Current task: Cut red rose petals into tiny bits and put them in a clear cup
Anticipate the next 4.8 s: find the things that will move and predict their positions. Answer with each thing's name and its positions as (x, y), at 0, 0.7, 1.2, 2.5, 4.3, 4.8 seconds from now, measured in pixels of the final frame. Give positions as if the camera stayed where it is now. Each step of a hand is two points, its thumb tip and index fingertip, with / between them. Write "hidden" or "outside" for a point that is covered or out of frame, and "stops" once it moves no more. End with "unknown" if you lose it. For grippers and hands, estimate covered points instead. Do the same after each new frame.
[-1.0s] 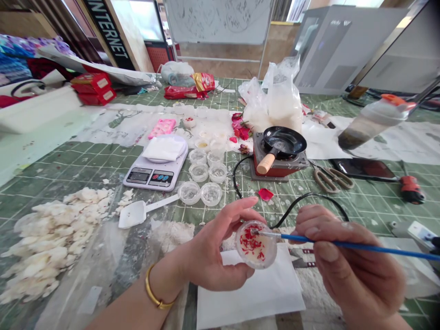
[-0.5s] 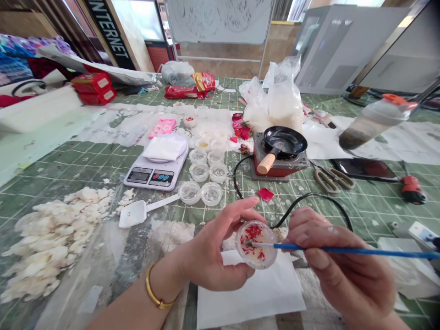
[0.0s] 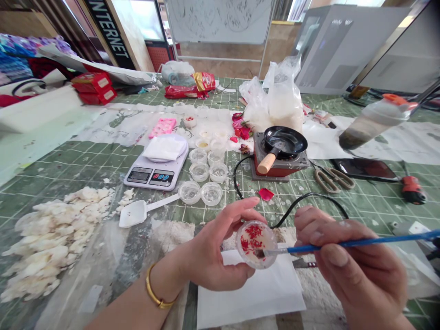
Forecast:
clear cup of wax with red petal bits: (256, 244) (257, 244) (257, 242) (249, 226) hidden hidden
blue paintbrush: (347, 244) (350, 243) (359, 247) (335, 209) (350, 208) (334, 207)
left hand: (251, 271)/(256, 202) (251, 270)/(257, 202) (250, 270)/(258, 203) (247, 254)/(250, 193) (203, 108)/(199, 104) (206, 116)/(201, 110)
right hand: (323, 251)/(316, 244) (328, 250)/(319, 242) (344, 247)/(335, 243) (317, 202)/(309, 202) (312, 208)/(306, 199) unknown

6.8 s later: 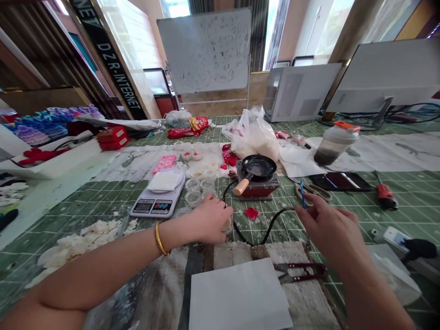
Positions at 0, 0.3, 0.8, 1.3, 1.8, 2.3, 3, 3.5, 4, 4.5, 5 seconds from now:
blue paintbrush: (303, 196) (313, 200) (312, 204) (309, 209) (309, 215) stops
red rose petal: (252, 214) (252, 214) (248, 218) (243, 225) (241, 241) (238, 241) (221, 224) (227, 230) (239, 241) (237, 243) (241, 238)
white paper sheet: (237, 297) (237, 297) (237, 297) (237, 297) (237, 297) (237, 297) (233, 304) (226, 277) stops
left hand: (225, 236)/(228, 223) (246, 220)/(245, 216) (250, 213)/(252, 214) (246, 225)/(242, 225) (249, 244)/(236, 233) (234, 237)/(231, 234) (219, 221)/(215, 219) (225, 229)/(221, 225) (240, 243)/(235, 237) (232, 240)/(235, 241) (237, 240)/(236, 238)
right hand: (298, 206)/(302, 197) (312, 212)/(314, 206) (316, 218)/(316, 213) (315, 215)/(316, 213) (250, 244)/(249, 233) (244, 237)/(244, 236) (240, 265)/(239, 268) (237, 245)/(235, 250) (243, 243)/(241, 241) (247, 244)/(240, 245) (248, 241)/(246, 242)

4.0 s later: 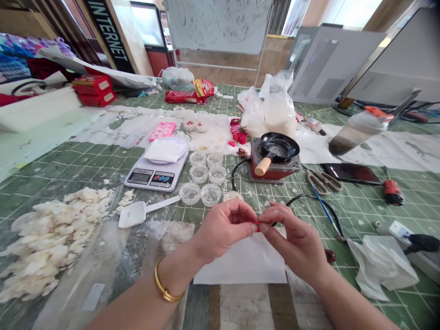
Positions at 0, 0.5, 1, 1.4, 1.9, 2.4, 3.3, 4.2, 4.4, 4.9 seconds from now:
dark red thread snips: (327, 256) (327, 256) (327, 256) (327, 256) (327, 256) (327, 256) (327, 256) (289, 225) (278, 216) (275, 230)
left hand: (264, 228)/(256, 220) (254, 223)/(258, 226) (257, 223)/(254, 221) (252, 221)/(257, 224) (254, 226)/(259, 228) (256, 225)/(258, 227) (259, 220)/(259, 221) (261, 226)/(257, 219) (260, 228)/(258, 219) (263, 231)/(260, 227)
right hand: (262, 227)/(261, 225) (269, 229)/(263, 230) (268, 225)/(267, 226) (263, 225)/(265, 229) (270, 226)/(267, 226) (271, 223)/(272, 224) (291, 239)/(289, 239) unknown

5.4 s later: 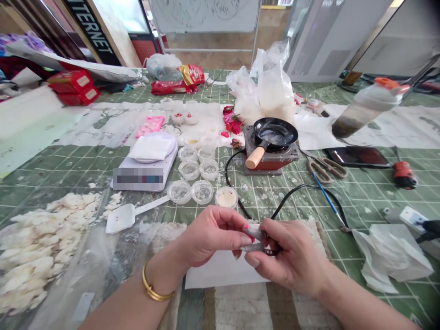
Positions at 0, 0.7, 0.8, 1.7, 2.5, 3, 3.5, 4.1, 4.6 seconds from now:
red rose petal: (250, 236) (246, 238) (246, 238) (251, 241) (251, 245) (251, 245) (249, 244) stops
dark red thread snips: (261, 241) (255, 244) (255, 244) (256, 245) (254, 246) (255, 247) (255, 249) stops
left hand: (255, 243)/(250, 235) (256, 246)/(252, 240) (255, 247)/(251, 240) (254, 247)/(247, 236) (252, 247)/(248, 239) (251, 248)/(246, 238) (251, 249)/(246, 238) (251, 250)/(245, 240) (252, 253)/(247, 242)
right hand: (245, 253)/(270, 253) (244, 254)/(255, 257) (245, 255)/(256, 258) (244, 256)/(261, 257) (244, 259)/(263, 261) (244, 259)/(267, 260) (244, 259)/(269, 261) (245, 259)/(260, 262) (245, 263)/(266, 264)

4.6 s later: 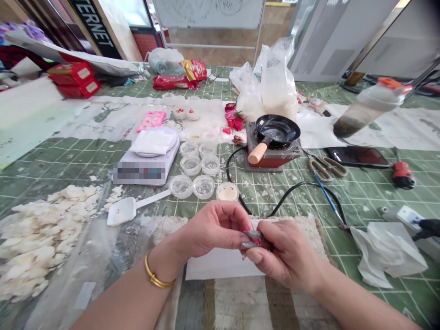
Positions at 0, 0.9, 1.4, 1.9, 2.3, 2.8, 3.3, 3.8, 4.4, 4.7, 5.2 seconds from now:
right hand: (246, 254)/(266, 256) (245, 250)/(272, 254) (246, 251)/(269, 256) (246, 252)/(260, 255) (247, 254)/(256, 252) (248, 254)/(254, 256) (247, 254)/(261, 256) (247, 255)/(258, 257) (248, 256)/(255, 255) (248, 254)/(255, 256) (245, 256)/(262, 257)

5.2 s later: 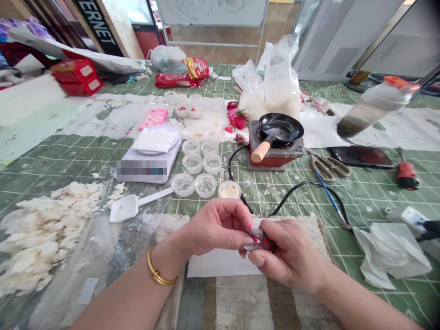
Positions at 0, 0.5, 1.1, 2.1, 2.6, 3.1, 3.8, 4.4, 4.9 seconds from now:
right hand: (248, 255)/(265, 256) (250, 251)/(261, 257) (249, 254)/(263, 256) (250, 254)/(269, 257) (250, 254)/(272, 254) (251, 252)/(269, 255) (251, 253)/(276, 252) (251, 253)/(276, 253) (251, 252)/(266, 255)

